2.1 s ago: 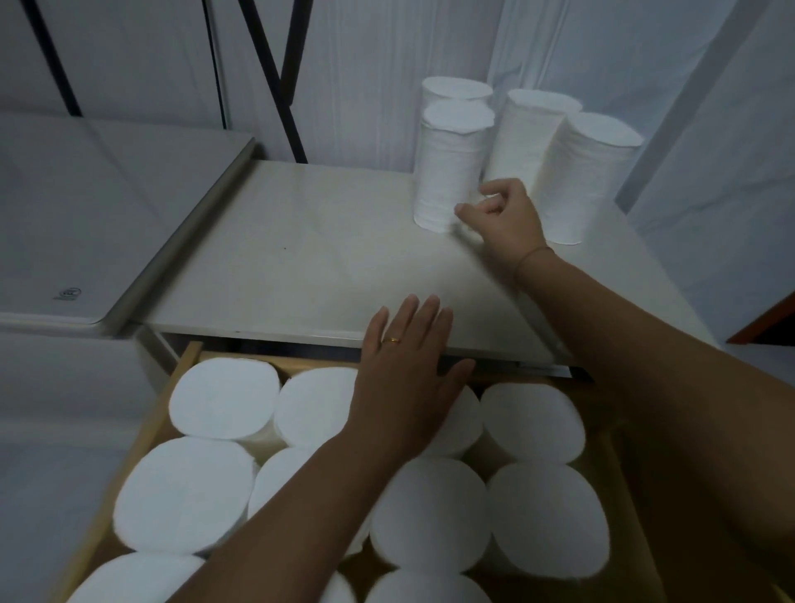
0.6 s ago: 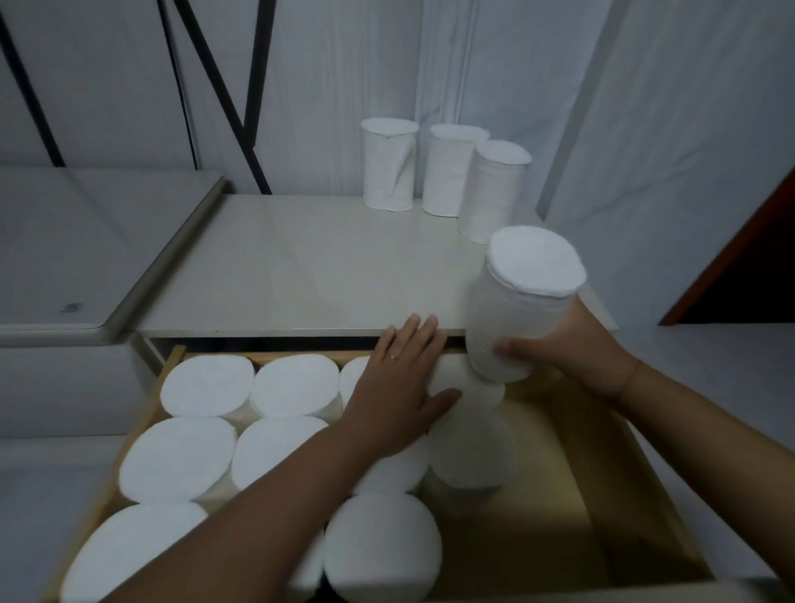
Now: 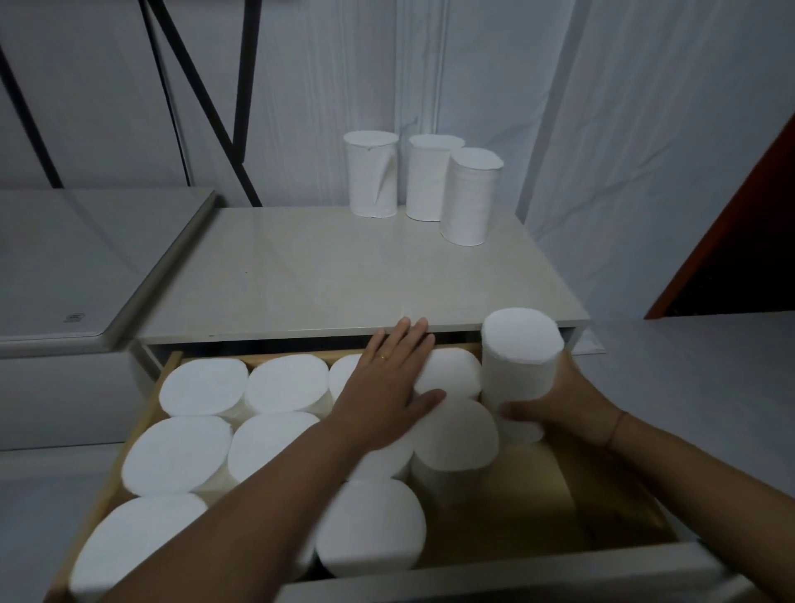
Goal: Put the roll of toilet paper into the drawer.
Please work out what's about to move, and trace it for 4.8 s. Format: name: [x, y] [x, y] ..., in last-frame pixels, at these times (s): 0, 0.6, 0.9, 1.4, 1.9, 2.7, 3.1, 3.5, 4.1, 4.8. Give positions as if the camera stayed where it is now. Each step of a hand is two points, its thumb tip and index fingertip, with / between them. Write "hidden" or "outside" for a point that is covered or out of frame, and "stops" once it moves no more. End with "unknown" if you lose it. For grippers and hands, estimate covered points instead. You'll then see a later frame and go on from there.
white toilet paper roll: [519, 370] [516, 388] [513, 396] [514, 402] [542, 474] [483, 520] [473, 523] stops
white toilet paper roll: [471, 196] [471, 196] [471, 196] [471, 196] [471, 196] [471, 196] [471, 196] [471, 196] [472, 195] [487, 247]
left hand: [443, 386]/[433, 327] [443, 384]/[433, 327] [443, 384]/[433, 327] [442, 385]/[433, 328] [442, 385]/[434, 328] [450, 407]/[449, 354] [449, 405]/[447, 351] [425, 345]/[413, 301] [414, 342]/[405, 305] [415, 346]/[404, 307]
right hand: [492, 408]/[514, 355] [502, 430]/[510, 350] [505, 428]/[512, 348] [503, 387]/[490, 352] [535, 451]/[525, 434] [479, 494]/[486, 508] [468, 486]/[475, 498] [482, 251]/[494, 243] [454, 224]/[470, 194] [469, 288]/[474, 244]

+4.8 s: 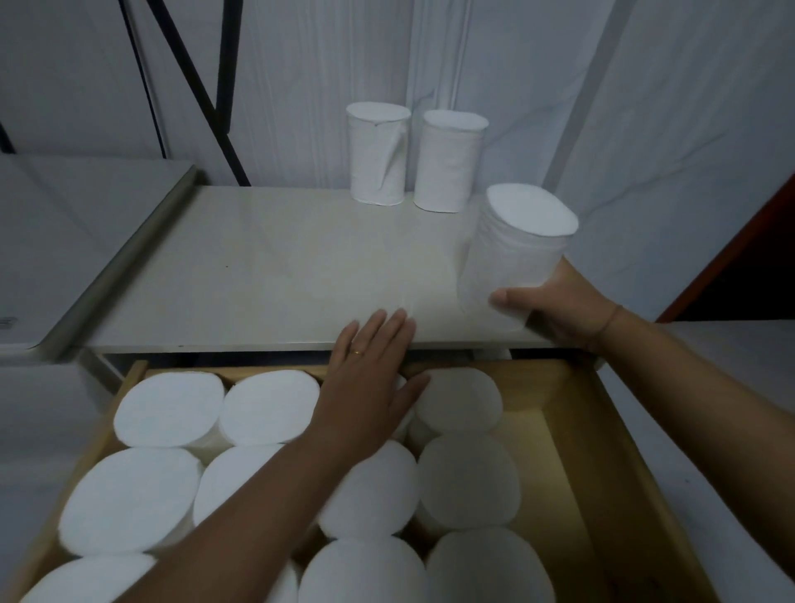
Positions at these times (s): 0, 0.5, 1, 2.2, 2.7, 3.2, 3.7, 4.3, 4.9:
white toilet paper roll: [515, 252] [587, 390] [539, 413] [529, 446] [528, 434] [522, 411] [525, 417] [535, 414] [535, 414]
left hand: [425, 369]/[412, 318] [428, 378]/[412, 320] [430, 381]/[412, 319] [475, 444]/[476, 380] [472, 445]/[473, 383] [471, 443]/[473, 380] [462, 399]/[455, 337] [378, 294]/[358, 257] [377, 295]/[356, 259]
right hand: [491, 301]/[496, 246] [550, 444]/[571, 361] [522, 461]/[566, 358] [526, 481]/[501, 386] [547, 473]/[518, 381] [512, 445]/[539, 369] [490, 382]/[524, 325] [368, 192]/[411, 172] [348, 172]/[398, 156]

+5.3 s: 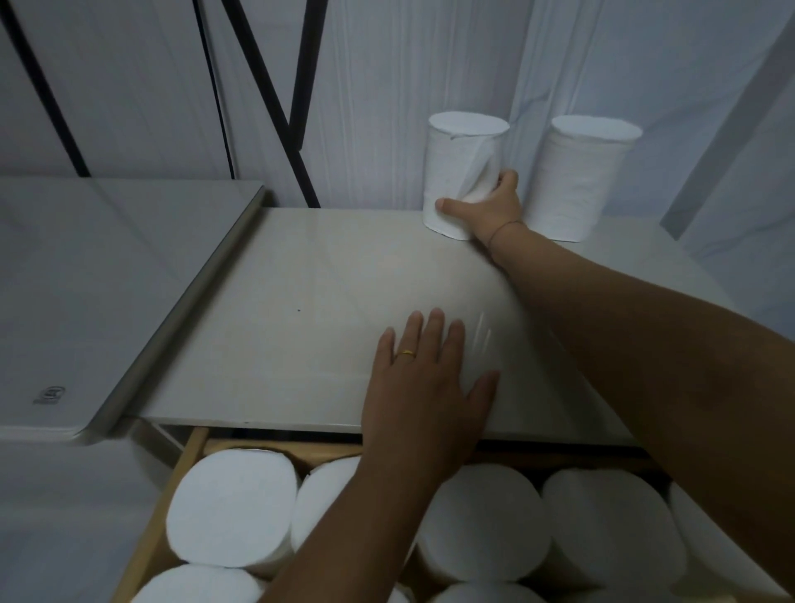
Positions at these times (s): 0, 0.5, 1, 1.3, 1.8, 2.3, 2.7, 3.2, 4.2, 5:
white toilet paper roll with loose flap: [463, 175] [501, 243] [589, 348] [654, 440] [689, 525] [720, 530] outside outside outside outside
left hand: [492, 368]/[457, 307] [487, 366]/[454, 313] [514, 457]/[467, 374] [660, 570]/[579, 429] outside/[630, 463] outside/[637, 477] outside/[591, 483] [625, 578]/[602, 492] outside/[604, 494] [612, 423]/[580, 353]
right hand: [435, 201]/[486, 178] [468, 287]/[503, 238] [562, 417]/[589, 335] [624, 534]/[642, 418] outside/[751, 383] outside/[768, 398] outside outside outside [696, 355]/[701, 318]

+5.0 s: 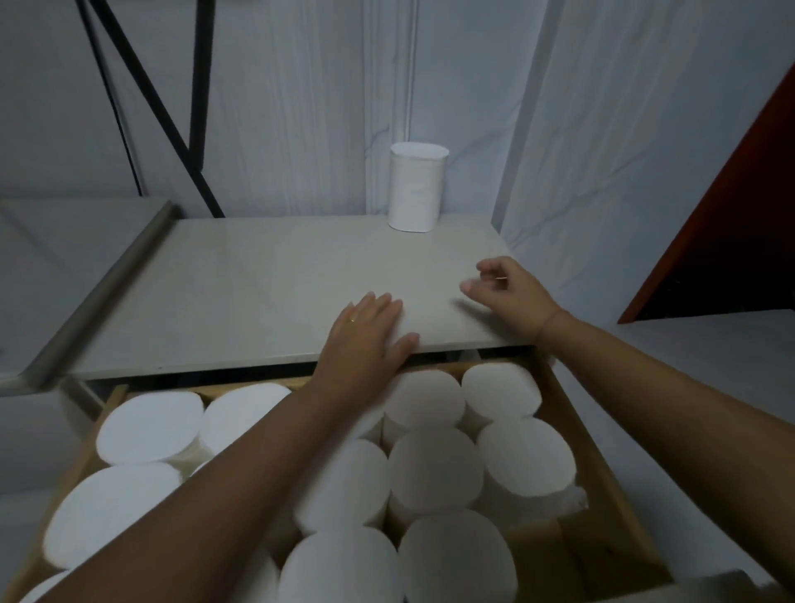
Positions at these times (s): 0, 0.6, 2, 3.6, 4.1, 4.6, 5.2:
white toilet paper roll: [416, 187] [415, 186] [450, 320] [649, 528] [665, 530] [650, 543] [638, 581]
left hand: [413, 331]/[400, 295] [400, 303]/[381, 267] [433, 313]/[421, 275] [567, 377]/[546, 366] [617, 409]/[576, 363] [579, 417]/[557, 388] [561, 461]/[572, 448]
right hand: [461, 285]/[474, 267] [408, 210]/[441, 193] [447, 369]/[457, 282] [614, 370]/[609, 390] [618, 387]/[606, 383] [619, 404]/[601, 408] [601, 449]/[575, 447]

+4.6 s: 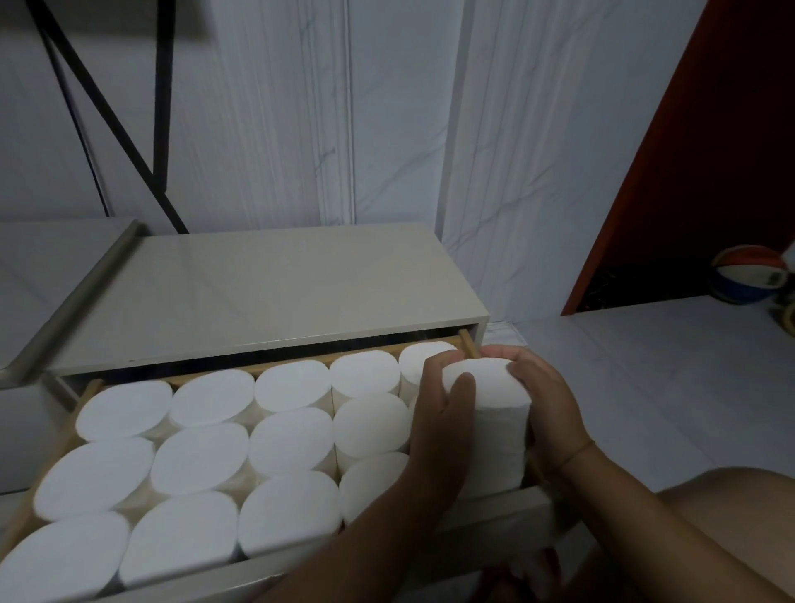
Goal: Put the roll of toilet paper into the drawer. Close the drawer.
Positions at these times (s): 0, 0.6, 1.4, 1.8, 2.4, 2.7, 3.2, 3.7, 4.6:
white toilet paper roll: [489, 429] [489, 461] [471, 465] [471, 465] hidden hidden hidden hidden hidden
wooden drawer with cream front: [291, 466] [291, 466] [291, 466] [312, 473] [316, 408] [319, 392] [319, 388] [316, 384] [310, 384]
left hand: [470, 365]/[459, 348] [465, 405]/[474, 395] [403, 487]/[396, 443] [312, 485]/[300, 433] [302, 358]/[282, 321] [286, 340]/[280, 333] [278, 326]/[277, 333] [278, 323]/[276, 333] [295, 376]/[279, 338]
right hand: [507, 357]/[488, 359] [498, 395]/[476, 394] [396, 486]/[403, 453] [362, 459]/[384, 426] [349, 354]/[362, 318] [355, 329]/[363, 325] [365, 314]/[369, 323] [365, 314]/[369, 322] [349, 339]/[365, 332]

